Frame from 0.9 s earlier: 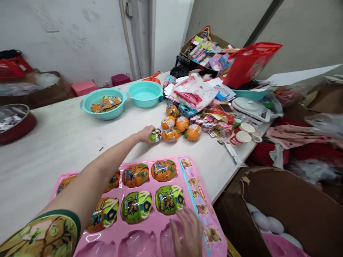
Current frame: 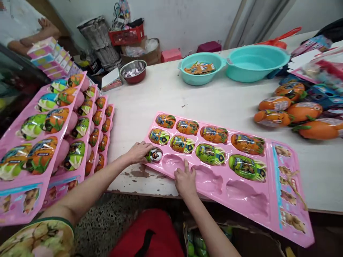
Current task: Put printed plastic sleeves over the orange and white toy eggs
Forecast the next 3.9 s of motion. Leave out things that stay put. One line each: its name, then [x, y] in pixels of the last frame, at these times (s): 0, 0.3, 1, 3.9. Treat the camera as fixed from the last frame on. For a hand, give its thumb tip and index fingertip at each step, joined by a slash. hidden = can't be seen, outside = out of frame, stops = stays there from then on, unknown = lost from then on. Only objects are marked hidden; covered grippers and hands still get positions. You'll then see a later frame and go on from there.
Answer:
pink plastic egg tray: [222, 168] [217, 169] [212, 172] [76, 144]
green and white toy egg: [154, 154] [153, 157] [145, 164] hidden
left hand: [149, 161]/[155, 150] [159, 162]/[158, 153] [155, 161]/[157, 156] outside
right hand: [178, 175]/[174, 177] [179, 179]/[175, 180] [171, 183]/[172, 182] [75, 69]/[107, 68]

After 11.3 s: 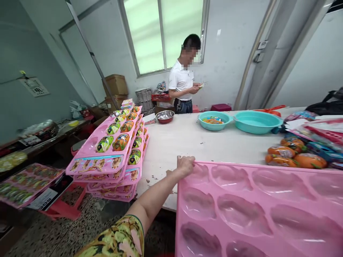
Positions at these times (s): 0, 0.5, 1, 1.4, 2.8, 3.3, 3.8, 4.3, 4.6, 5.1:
pink plastic egg tray: [260, 214] [232, 190] [237, 186] [244, 181] [222, 167] stops
orange printed toy egg: [281, 163] [281, 163] [284, 159] [287, 155] [190, 153] stops
orange printed toy egg: [281, 152] [281, 152] [281, 152] [281, 152] [281, 152] [281, 152] [262, 148] [212, 153] [212, 164] [210, 164]
left hand: [193, 164]/[195, 164] [202, 154]/[203, 150] unknown

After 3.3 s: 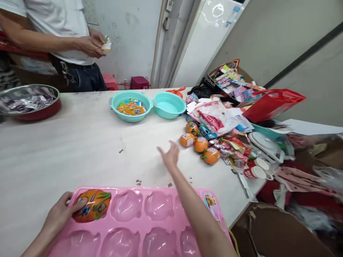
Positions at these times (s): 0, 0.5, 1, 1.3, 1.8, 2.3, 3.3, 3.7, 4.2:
orange printed toy egg: [187, 140] [177, 144] [130, 192] [132, 207] [130, 209] [134, 209] [120, 205] stops
orange printed toy egg: [211, 156] [211, 156] [211, 156] [211, 156] [211, 156] [209, 172] [156, 219] [159, 218] [159, 206]
right hand: [155, 151]/[165, 143] [177, 142]/[181, 139] [149, 193]/[152, 175] [133, 211]/[136, 196] [182, 163]/[192, 158] [208, 168]/[205, 165] [165, 228]/[172, 209] [173, 204]/[176, 187] [194, 148]/[205, 143]

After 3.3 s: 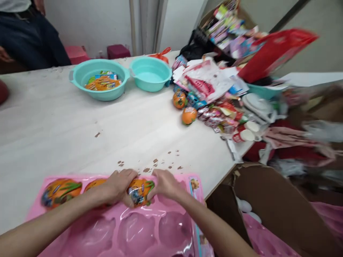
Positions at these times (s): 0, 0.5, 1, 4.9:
orange printed toy egg: [140, 191] [143, 191] [143, 180] [137, 178]
orange printed toy egg: [189, 116] [189, 116] [186, 115] [169, 175]
left hand: [133, 204]/[139, 180] [133, 194]/[138, 180] [131, 187]/[137, 174] [47, 236]/[58, 203]
right hand: [148, 198]/[156, 181] [155, 177]/[160, 161] [181, 119]/[193, 112] outside/[105, 236]

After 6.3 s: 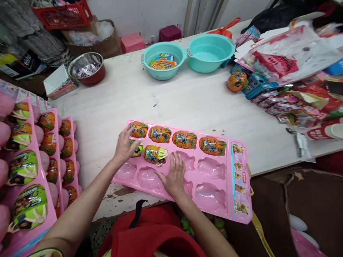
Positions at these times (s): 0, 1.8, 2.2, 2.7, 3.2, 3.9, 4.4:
blue and lime toy egg: hidden hidden outside [210, 190] [186, 159] [189, 163] [190, 161]
blue and lime toy egg: hidden [212, 253] outside [231, 219] [215, 183] [216, 184] [219, 172]
right hand: [156, 171]/[165, 156] [220, 256]/[210, 248] outside [251, 231]/[238, 205] [226, 185]/[217, 177] [225, 186]/[216, 177] [241, 192]/[227, 179]

